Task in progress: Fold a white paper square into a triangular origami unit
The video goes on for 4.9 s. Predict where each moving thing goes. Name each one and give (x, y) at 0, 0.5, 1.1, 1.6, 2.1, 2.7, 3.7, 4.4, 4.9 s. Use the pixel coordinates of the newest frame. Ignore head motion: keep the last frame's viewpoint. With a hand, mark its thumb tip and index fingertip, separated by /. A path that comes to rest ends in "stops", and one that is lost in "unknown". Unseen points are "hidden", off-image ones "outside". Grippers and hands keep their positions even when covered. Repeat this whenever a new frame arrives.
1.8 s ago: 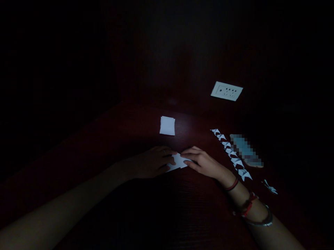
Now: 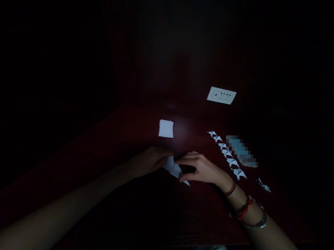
white folded paper triangle: (174, 169) (176, 167) (176, 160) (174, 167) (171, 171) stops
left hand: (168, 159)/(176, 157) (170, 169)/(173, 168) (167, 165)/(174, 164) (174, 160)/(176, 159) (169, 164)/(172, 164) (172, 164)/(174, 164) (172, 165)/(172, 167) stops
right hand: (180, 183)/(174, 164) (185, 176)/(183, 173) (183, 173)/(179, 165) (186, 159)/(180, 159) (184, 165)/(180, 164) (183, 164)/(177, 165) (184, 163)/(180, 164) (183, 165)/(180, 165) (184, 166)/(175, 164)

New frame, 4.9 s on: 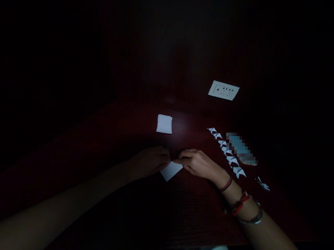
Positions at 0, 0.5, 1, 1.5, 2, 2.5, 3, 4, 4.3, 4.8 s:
right hand: (183, 164)/(173, 162) (184, 164)/(176, 164) (184, 164)/(175, 165) (187, 165)/(182, 168) (184, 165)/(174, 165) (188, 162)/(182, 163) (184, 165)/(177, 162) (185, 164)/(176, 162) (185, 164)/(177, 164) (183, 164)/(172, 164)

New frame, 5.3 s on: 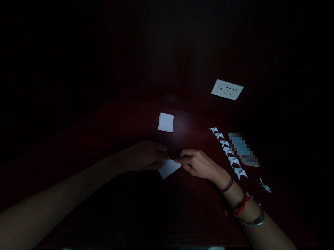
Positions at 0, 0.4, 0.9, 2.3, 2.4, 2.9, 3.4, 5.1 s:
white folded paper triangle: (168, 167) (167, 167) (168, 167) (174, 164) (173, 164) (172, 163) (171, 163) (174, 165)
left hand: (163, 165)/(171, 161) (161, 164)/(168, 161) (162, 170)/(168, 164) (167, 169)/(174, 160) (167, 169)/(174, 160) (166, 168)/(173, 159) (165, 167)/(172, 159) (169, 169)/(174, 161)
right hand: (183, 164)/(174, 163) (182, 164)/(172, 162) (180, 163)/(174, 162) (172, 160)/(177, 157) (171, 159)/(178, 157) (178, 157)/(179, 157) (186, 148)/(179, 148) unknown

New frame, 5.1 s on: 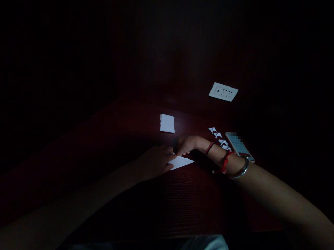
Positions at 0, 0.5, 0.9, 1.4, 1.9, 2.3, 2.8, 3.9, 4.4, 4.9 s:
left hand: (173, 166)/(177, 158) (173, 165)/(176, 159) (173, 164)/(178, 157) (173, 164)/(180, 160) (174, 159)/(180, 155) (175, 161)/(182, 159) (175, 161)/(182, 157) (174, 162)/(180, 157) (173, 162)/(178, 159) (172, 167)/(182, 164)

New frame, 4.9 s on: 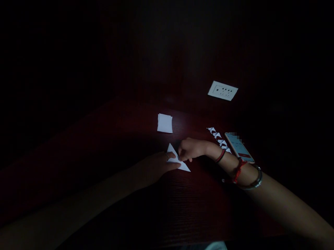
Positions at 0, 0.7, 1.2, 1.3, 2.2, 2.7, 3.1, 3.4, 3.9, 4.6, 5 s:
left hand: (170, 170)/(180, 166) (174, 173)/(183, 168) (173, 175)/(183, 168) (174, 175)/(183, 169) (171, 171)/(180, 166) (171, 171)/(180, 166) (170, 170)/(180, 166) (172, 172)/(180, 165) (172, 172)/(180, 165) (165, 166)/(178, 159) (166, 163)/(177, 157)
right hand: (182, 161)/(182, 163) (183, 163)/(185, 163) (183, 163)/(182, 163) (183, 163)/(182, 163) (184, 153)/(180, 156) (181, 156)/(180, 158) (184, 155)/(182, 157) (180, 156)/(181, 159) (183, 150)/(183, 151) (182, 157)/(182, 156) (185, 157)/(182, 159)

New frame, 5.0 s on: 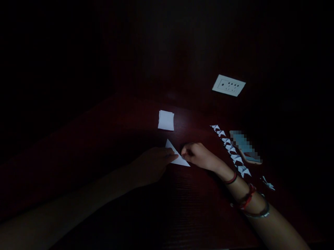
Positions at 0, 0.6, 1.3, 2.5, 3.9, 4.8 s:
white folded paper triangle: (175, 155) (175, 155) (175, 154) (172, 153) (177, 162) (177, 163)
left hand: (165, 164)/(177, 157) (168, 163)/(180, 159) (167, 164)/(180, 159) (172, 162)/(177, 159) (175, 163)/(181, 161) (175, 163)/(182, 161)

